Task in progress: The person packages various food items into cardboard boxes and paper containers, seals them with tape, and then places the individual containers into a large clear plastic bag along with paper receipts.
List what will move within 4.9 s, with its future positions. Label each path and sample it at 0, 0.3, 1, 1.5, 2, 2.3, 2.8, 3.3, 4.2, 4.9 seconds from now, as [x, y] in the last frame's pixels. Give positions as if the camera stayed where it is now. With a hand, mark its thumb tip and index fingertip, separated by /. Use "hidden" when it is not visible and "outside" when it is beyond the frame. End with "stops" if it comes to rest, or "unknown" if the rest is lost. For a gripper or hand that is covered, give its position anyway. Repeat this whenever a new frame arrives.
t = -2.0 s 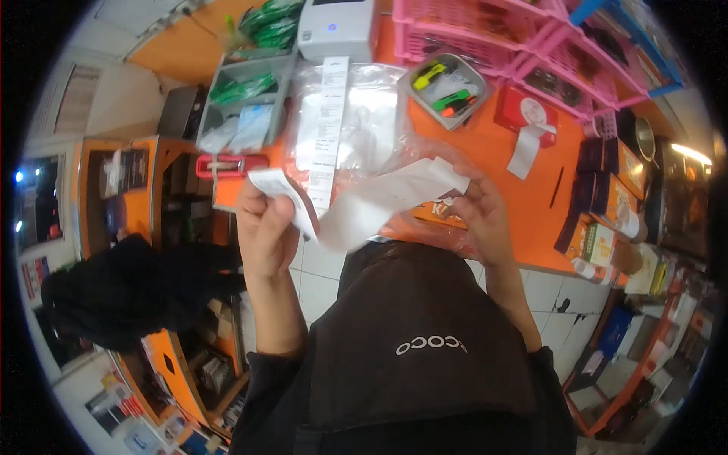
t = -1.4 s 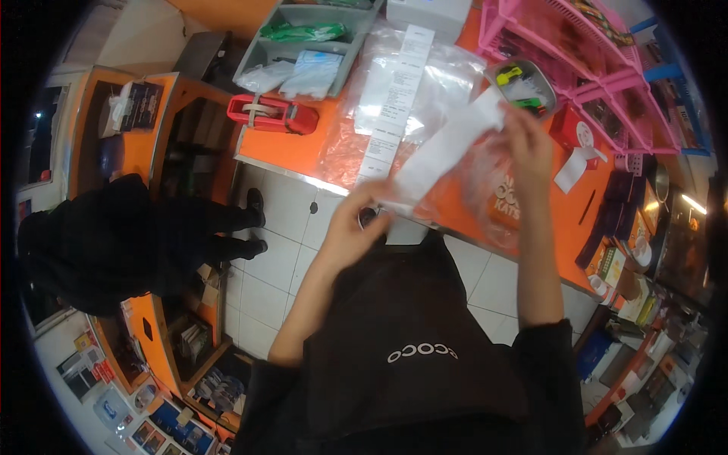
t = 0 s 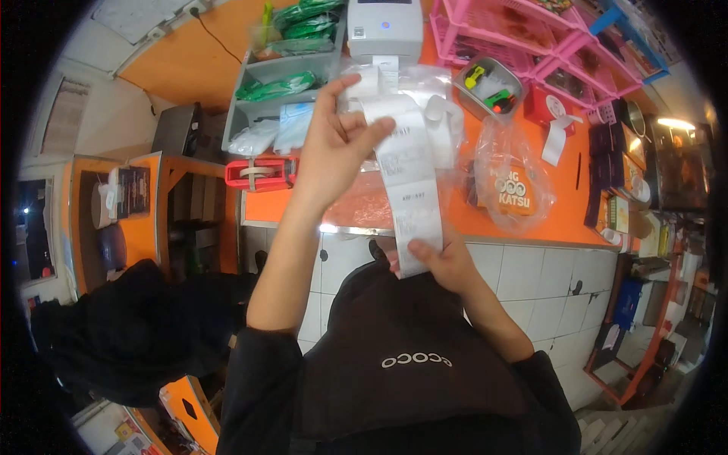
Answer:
long printed order ticket strip: [403, 154] [406, 150] [392, 156] [402, 156] [400, 158] [396, 158] [367, 148] [381, 139] stops
small white order label: hidden hidden hidden hidden hidden hidden [501, 195] [519, 227] [504, 210] [503, 208]
clear plastic carrier bag: [510, 176] [510, 176] [510, 176] [510, 176] [510, 176] [510, 176] [510, 176] [513, 187] [512, 192] [517, 184]
left hand: [390, 125]/[358, 88] [407, 152]/[383, 120] [402, 157]/[397, 135] [420, 186]/[411, 141] [411, 175]/[409, 148] [402, 176]/[403, 152] [368, 192]/[364, 169] [501, 213]/[508, 202] [484, 211]/[492, 197] [488, 216]/[493, 201]
right hand: [412, 241]/[404, 228] [434, 187]/[441, 163] [424, 186]/[425, 166] [436, 193]/[437, 174] [432, 202]/[434, 184] [430, 203]/[433, 190] [515, 198]/[514, 195] [528, 224]/[528, 221] [508, 208]/[516, 203] [511, 218]/[513, 213]

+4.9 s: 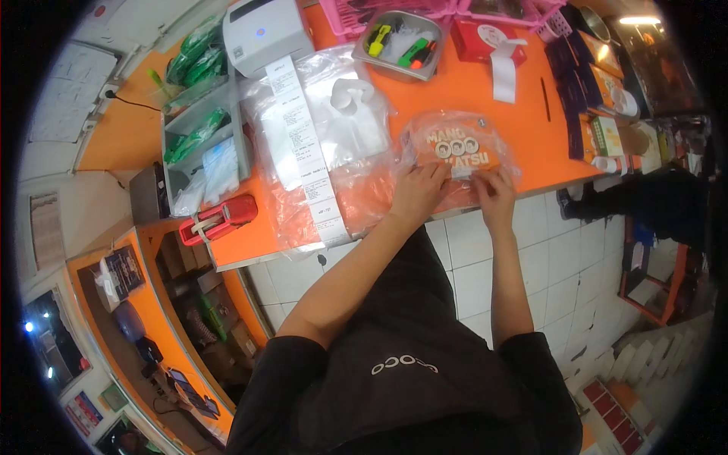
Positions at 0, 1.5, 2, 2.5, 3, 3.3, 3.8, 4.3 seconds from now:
white paper receipt: [353, 110] [477, 89] [474, 142] [455, 159] [449, 162] [430, 154] [310, 206] [205, 248]
left hand: [449, 186]/[448, 168] [474, 173]/[473, 163] [458, 152]/[463, 136] [435, 129]/[432, 116] [430, 127]/[409, 105] [422, 117]/[394, 96] [229, 205]/[239, 184] [160, 249]/[171, 231]
right hand: [477, 180]/[478, 174] [514, 62]/[496, 52] [503, 113]/[491, 106] [478, 159]/[478, 161] [479, 160]/[483, 148] [466, 163]/[454, 162] [359, 185]/[355, 186] [207, 135]/[210, 131]

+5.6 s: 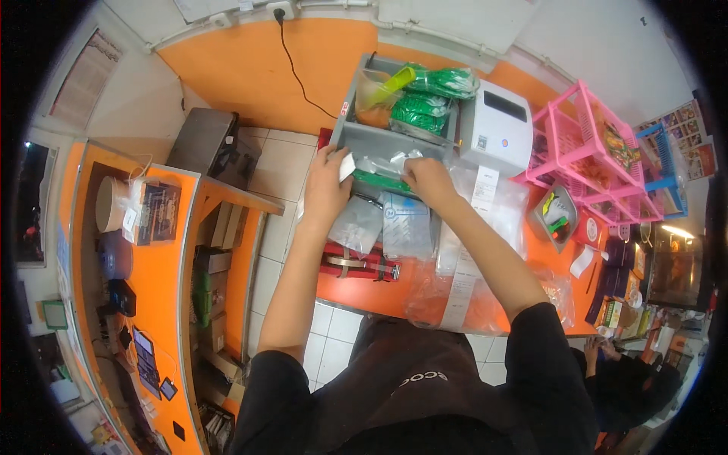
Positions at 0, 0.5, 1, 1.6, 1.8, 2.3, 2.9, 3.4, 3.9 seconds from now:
white paper receipt: [324, 182] [409, 221] [588, 303] [569, 302] [574, 305] [608, 322] [571, 315] [580, 310] [580, 310]
clear plastic carrier bag: [552, 296] [552, 296] [552, 296] [540, 296] [544, 296] [573, 303] [558, 298] [549, 300] [565, 300]
small clear plastic packet: [392, 165] [478, 183] [553, 323] [530, 280] hidden hidden hidden hidden hidden
left hand: [346, 176]/[347, 151] [402, 213]/[392, 189] [548, 278]/[546, 279] [537, 282]/[536, 281] [543, 286]/[538, 279] [571, 305]/[565, 285] [548, 313]/[555, 298] [540, 303]/[544, 293] [541, 305]/[549, 294]
right hand: [410, 176]/[413, 177] [498, 200]/[510, 201] [575, 319]/[566, 315] [533, 277]/[529, 270] [535, 276]/[531, 268] [577, 301]/[573, 294] [547, 292]/[539, 287] [563, 296]/[567, 289] [596, 308]/[595, 304]

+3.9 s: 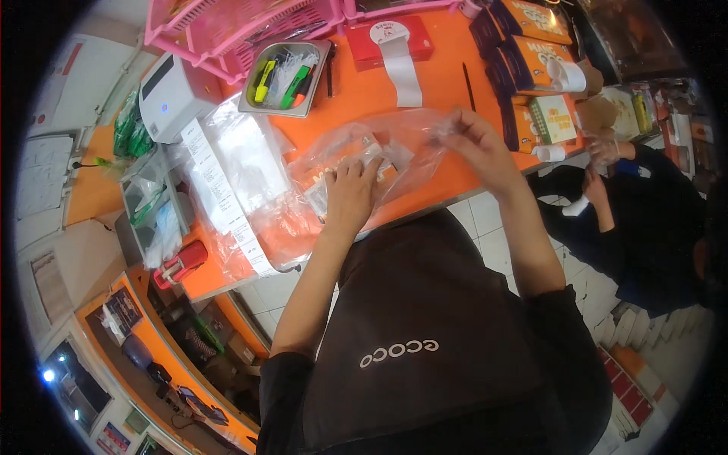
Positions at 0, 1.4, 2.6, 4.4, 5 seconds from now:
clear plastic carrier bag: [375, 159] [348, 174] [329, 180] [361, 182] [355, 194]
orange Mang Katsu food box: [353, 176] [346, 190] [345, 189] [323, 195] [321, 193]
left hand: [375, 180]/[376, 159] [315, 170]/[314, 164] [367, 171]/[351, 147] [359, 199]/[355, 182] [356, 217]/[356, 196]
right hand: [440, 137]/[436, 130] [362, 195]/[340, 167] [343, 191]/[316, 153] [322, 101]/[322, 112] [272, 64]/[275, 63]

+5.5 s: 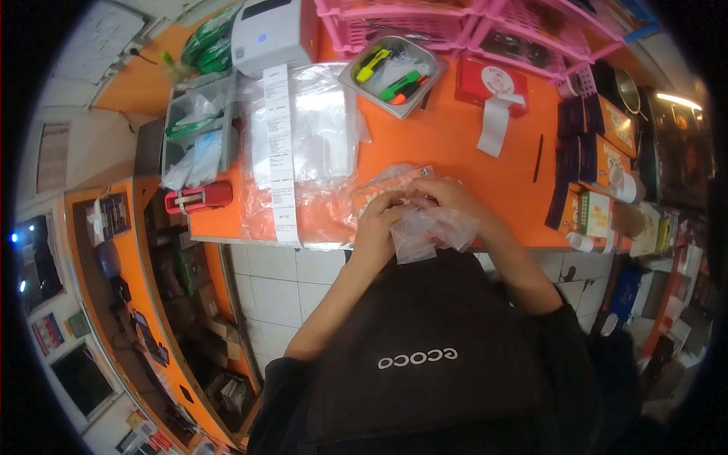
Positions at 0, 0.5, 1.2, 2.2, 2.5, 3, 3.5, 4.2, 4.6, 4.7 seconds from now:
long printed order ticket strip: [280, 154] [280, 154] [280, 154] [280, 154] [280, 154] [280, 154] [280, 154] [303, 196] [310, 170] [308, 161]
clear plastic carrier bag: [419, 216] [418, 207] [380, 197] [390, 199] [383, 199] [408, 198] [370, 204] stops
orange Mang Katsu food box: [392, 193] [392, 193] [392, 193] [392, 193] [392, 193] [387, 208] [369, 208] stops
left hand: [404, 221]/[412, 204] [401, 222]/[408, 203] [401, 196]/[401, 204] [398, 203]/[400, 196] [401, 209]/[401, 200] [417, 214]/[419, 187] [299, 254]/[283, 249] [275, 224]/[279, 223] [275, 186]/[278, 188] [262, 162]/[264, 168]
right hand: [421, 206]/[417, 198] [436, 213]/[434, 199] [408, 224]/[407, 215] [411, 206]/[417, 194] [414, 203]/[418, 191] [434, 180]/[427, 172] [494, 168]/[482, 166] [305, 243]/[300, 234] [307, 200]/[305, 192] [304, 209]/[302, 200]

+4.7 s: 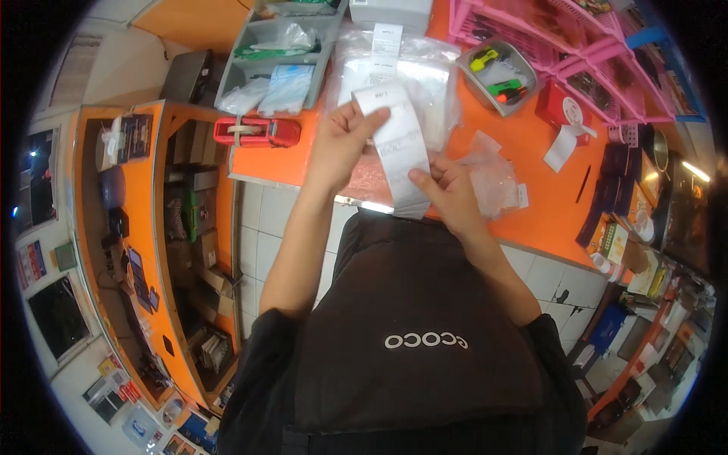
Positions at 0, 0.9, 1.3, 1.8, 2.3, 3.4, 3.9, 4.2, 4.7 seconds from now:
long printed order ticket strip: [391, 125] [397, 119] [406, 121] [402, 122] [374, 121] [369, 82] [405, 91] [405, 85] [363, 54]
small white ticket stub: hidden hidden hidden [469, 145] [522, 195] stops
printed order ticket GF-487: hidden hidden hidden hidden [391, 165] [385, 118] [408, 150] [413, 155] [403, 155]
left hand: [389, 110]/[385, 117] [394, 108]/[400, 106] [400, 98]/[406, 98] [392, 94]/[397, 94] [358, 70]/[363, 71] outside [409, 86]/[417, 85] [425, 89]/[431, 92] [349, 51]/[367, 51]
right hand: [415, 169]/[409, 160] [420, 146]/[421, 137] [429, 129]/[431, 105] [489, 148]/[494, 138] [516, 195]/[526, 190] [410, 168]/[401, 159] [425, 104]/[420, 104] [426, 111]/[418, 111] [417, 144]/[410, 146]

